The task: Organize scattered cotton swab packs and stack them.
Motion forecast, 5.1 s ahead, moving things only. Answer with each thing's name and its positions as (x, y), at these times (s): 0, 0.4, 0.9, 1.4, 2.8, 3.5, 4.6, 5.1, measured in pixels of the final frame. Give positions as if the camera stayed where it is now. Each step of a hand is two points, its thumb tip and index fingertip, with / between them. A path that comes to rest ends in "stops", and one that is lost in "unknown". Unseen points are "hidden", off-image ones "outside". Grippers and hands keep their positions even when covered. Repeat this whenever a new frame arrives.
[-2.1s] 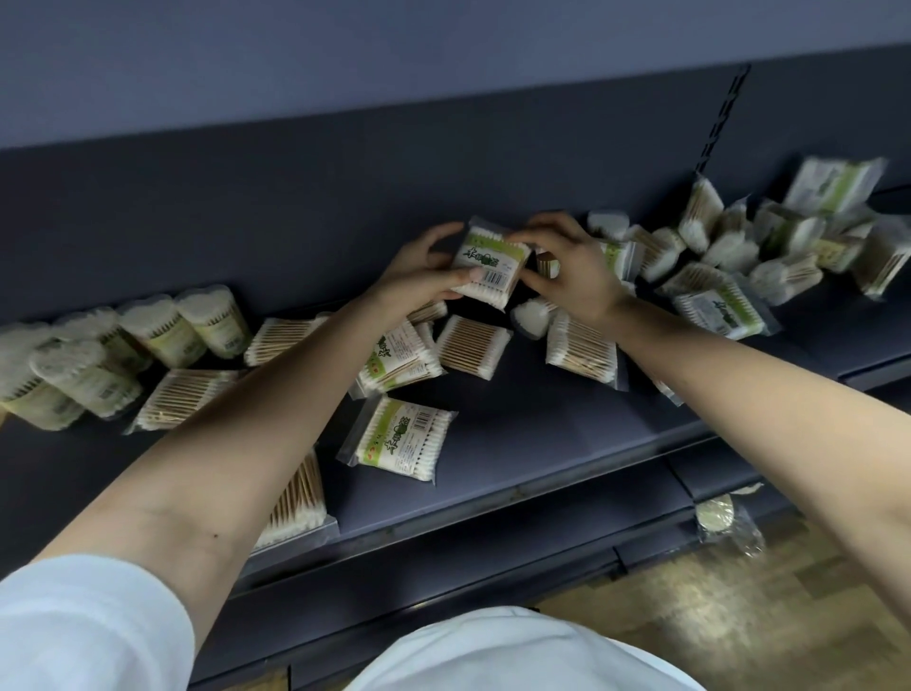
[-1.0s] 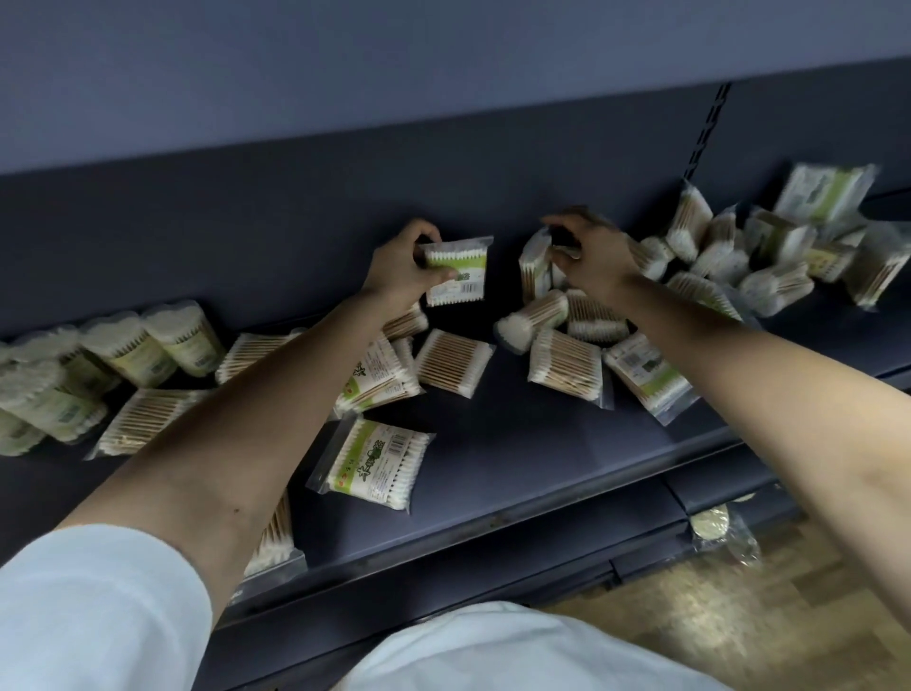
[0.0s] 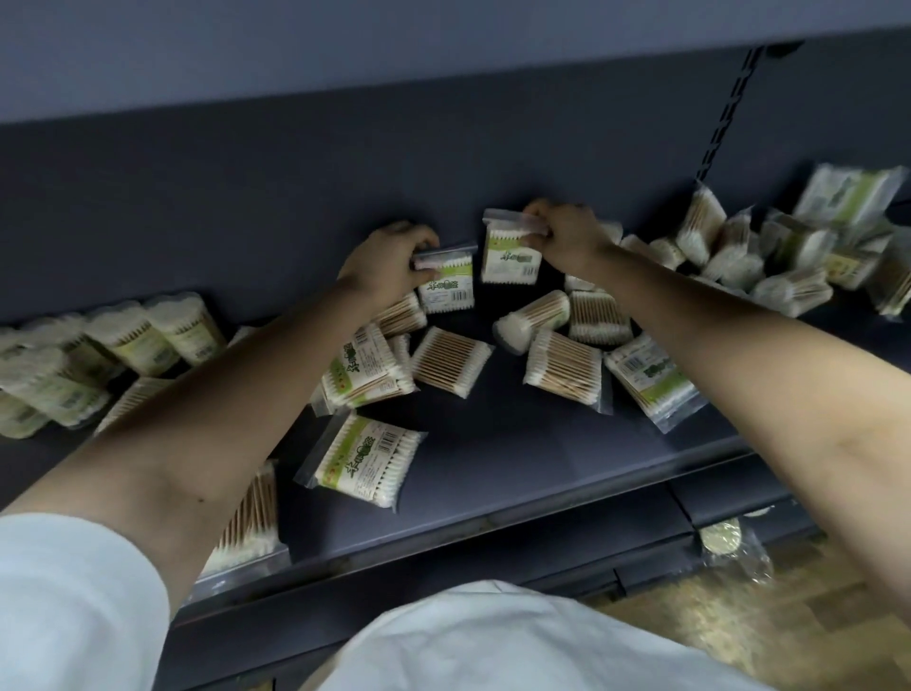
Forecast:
green-label cotton swab bag: (511, 248) (496, 276) stops
green-label cotton swab bag: (451, 360) (451, 360) (451, 360) (445, 368) (476, 295) (466, 308) (441, 294) (429, 289)
left hand: (438, 275)/(433, 245) (421, 290)/(436, 251) (445, 301)/(451, 272) (468, 369)/(468, 332) (454, 288)/(454, 254) (457, 299)/(447, 243) (388, 327)/(385, 289) (385, 378)/(383, 349)
right hand: (526, 233)/(528, 215) (515, 255)/(512, 245) (520, 263)/(506, 248) (523, 320)/(512, 311) (517, 306)/(501, 268) (477, 288)/(478, 264) (457, 285)/(451, 256) (418, 292)/(412, 276)

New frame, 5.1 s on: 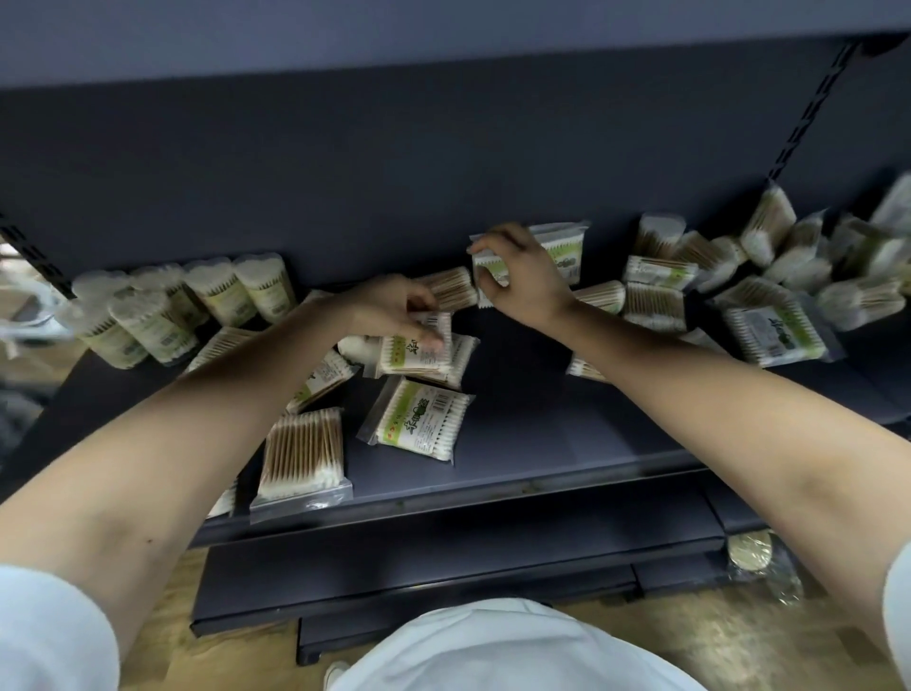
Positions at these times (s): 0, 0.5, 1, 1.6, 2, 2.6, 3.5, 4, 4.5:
green-label cotton swab bag: (492, 266) (499, 248) (499, 248) (508, 274) (504, 272) (509, 274) (503, 271) stops
green-label cotton swab bag: (414, 346) (443, 302) (516, 254) (583, 237) (559, 268) stops
heart-shaped cotton swab tub: (599, 299) (599, 299) (599, 299) (599, 299) (599, 299) (599, 299) (648, 295) (618, 307) (492, 273)
left hand: (443, 347)/(442, 320) (458, 282)/(457, 253) (501, 277)/(491, 256) (529, 296)/(522, 241) (517, 298)/(513, 247) (553, 285)/(559, 244) (614, 320)/(632, 277) (579, 320)/(593, 281) (467, 287)/(447, 221)
right hand: (480, 269)/(476, 253) (463, 291)/(468, 269) (536, 273)/(550, 241) (610, 227)/(616, 204) (574, 259)/(575, 238) (606, 249)/(616, 214) (672, 306)/(666, 278) (655, 299)/(653, 263) (477, 299)/(491, 249)

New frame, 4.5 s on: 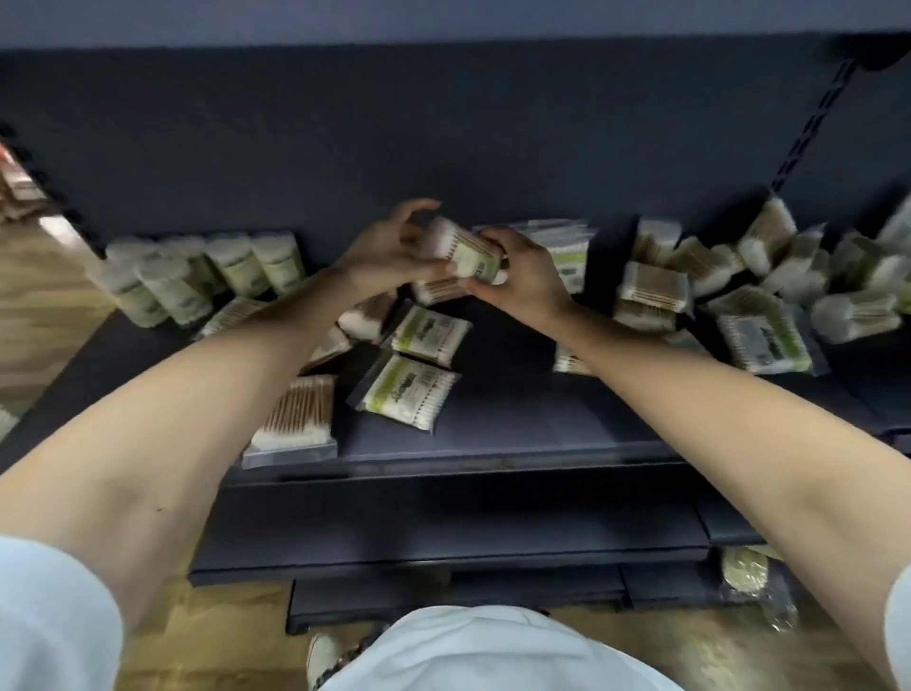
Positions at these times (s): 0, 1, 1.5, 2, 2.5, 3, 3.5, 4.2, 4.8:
heart-shaped cotton swab tub: (461, 251) (134, 335) (178, 328) (231, 299) (228, 288) stops
green-label cotton swab bag: (232, 316) (232, 316) (266, 325) (301, 317) (300, 317) (294, 315) (287, 280) (318, 268) (349, 270)
left hand: (452, 272)/(439, 209) (141, 345)/(128, 305) (181, 347)/(173, 316) (239, 321)/(229, 315) (227, 304)/(224, 317) (210, 314)/(206, 328) (263, 297)/(242, 260) (309, 282)/(304, 272) (339, 257)/(339, 247)
right hand: (463, 285)/(480, 239) (246, 318)/(249, 298) (281, 356)/(268, 317) (317, 350)/(309, 311) (317, 348)/(311, 313) (309, 341)/(304, 311) (305, 302)/(290, 276) (336, 289)/(346, 260) (366, 269)/(369, 248)

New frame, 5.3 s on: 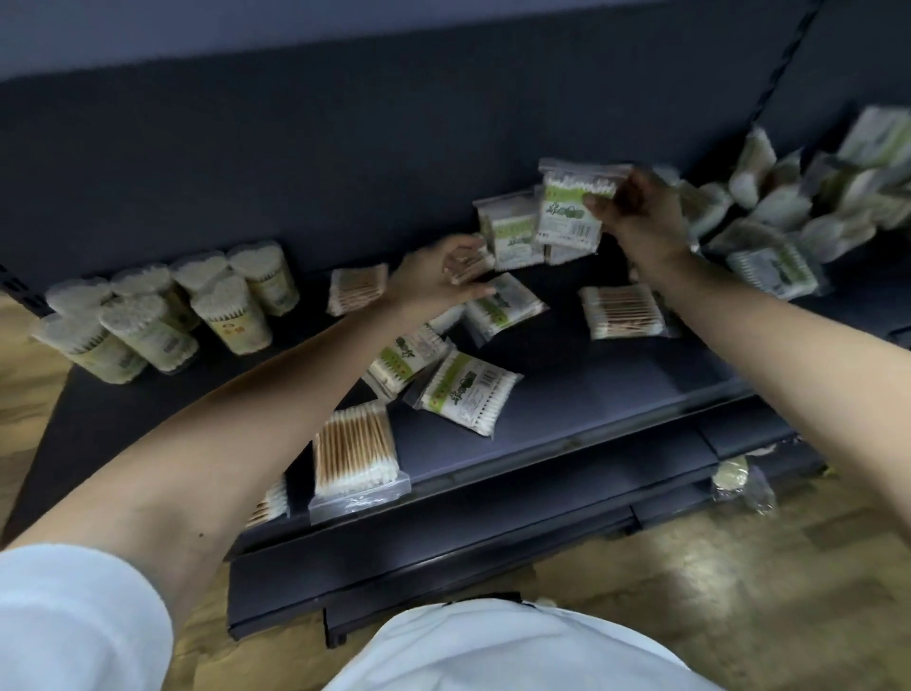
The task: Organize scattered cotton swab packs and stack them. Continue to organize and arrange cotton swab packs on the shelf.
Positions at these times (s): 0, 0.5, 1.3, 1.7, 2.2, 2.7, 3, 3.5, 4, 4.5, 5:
green-label cotton swab bag: (503, 306) (513, 305) (543, 281) (532, 290) (522, 226) (517, 254) (524, 248) stops
green-label cotton swab bag: (575, 207) (585, 241) (595, 230) (614, 212) (614, 212) (590, 239) (582, 238) (571, 241) (566, 236) (581, 237) (581, 237)
heart-shaped cotton swab tub: (444, 315) (444, 315) (444, 315) (444, 315) (444, 315) (444, 315) (444, 315) (444, 315) (444, 315) (431, 300) (413, 288)
left hand: (493, 290)/(483, 249) (527, 316)/(516, 266) (550, 290)/(529, 231) (542, 305)/(509, 224) (506, 241)/(478, 226) (511, 247)/(486, 221) (518, 246)/(491, 220) (512, 244)/(491, 223) (509, 235)/(481, 207) (353, 292)/(327, 273) (350, 314)/(312, 289)
right hand: (579, 193)/(597, 185) (605, 226)/(608, 203) (595, 219)/(600, 195) (527, 283)/(511, 253) (541, 250)/(560, 222) (598, 229)/(602, 205) (589, 264)/(581, 216) (586, 253)/(575, 208) (557, 245)/(555, 204) (433, 334)/(398, 288) (410, 312)/(391, 258)

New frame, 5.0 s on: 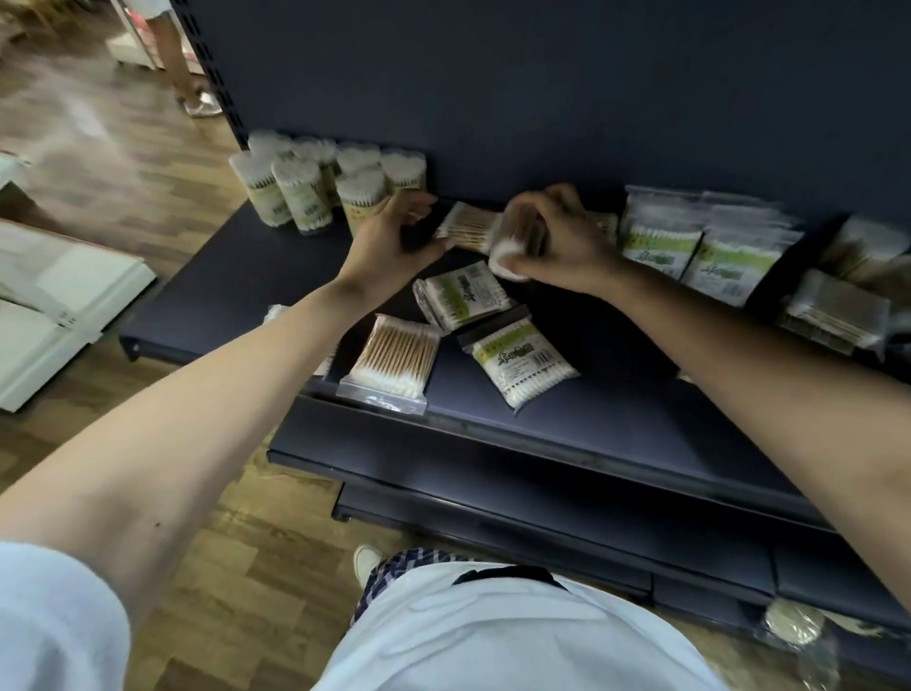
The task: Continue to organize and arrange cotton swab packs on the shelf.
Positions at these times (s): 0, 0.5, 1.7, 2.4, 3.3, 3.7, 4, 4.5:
heart-shaped cotton swab tub: (515, 242) (434, 226) (408, 236) (407, 240) (405, 236) (414, 226) stops
left hand: (449, 243)/(430, 207) (443, 245)/(415, 193) (408, 273)/(385, 242) (394, 245)/(359, 174) (349, 215)/(337, 165) (370, 219)/(369, 176) (350, 206)/(364, 162) (372, 213)/(370, 181)
right hand: (505, 266)/(513, 209) (459, 184)/(438, 202) (421, 236)/(412, 205) (413, 252)/(410, 203) (378, 232)/(398, 189) (411, 233)/(412, 211) (407, 229)/(422, 198) (402, 222)/(408, 187)

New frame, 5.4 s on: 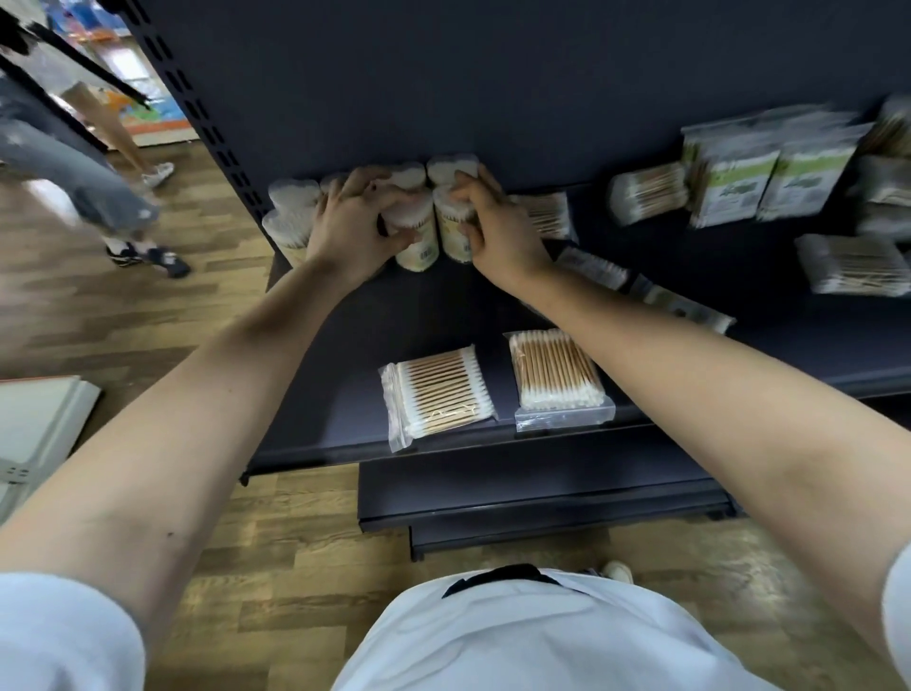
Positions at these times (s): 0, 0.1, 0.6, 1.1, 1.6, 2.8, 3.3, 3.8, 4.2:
heart-shaped cotton swab tub: (455, 222) (455, 222) (455, 222) (469, 206) (456, 214) stops
small cotton swab pack: (545, 217) (545, 217) (545, 217) (545, 217) hidden (551, 221) (585, 193) (557, 189) (608, 207)
left hand: (416, 232)/(410, 192) (415, 229)/(410, 190) (385, 239)/(360, 158) (352, 253)/(331, 210) (374, 214)/(326, 141) (553, 242)/(535, 206) (597, 233)/(579, 160) (557, 185)/(567, 193) (585, 218)/(590, 195)
right hand: (466, 225)/(459, 183) (466, 223)/(459, 182) (459, 238)/(451, 190) (399, 233)/(387, 196) (476, 195)/(485, 145) (657, 223)/(666, 186) (606, 201)/(620, 164) (589, 185)/(584, 148) (636, 194)/(633, 168)

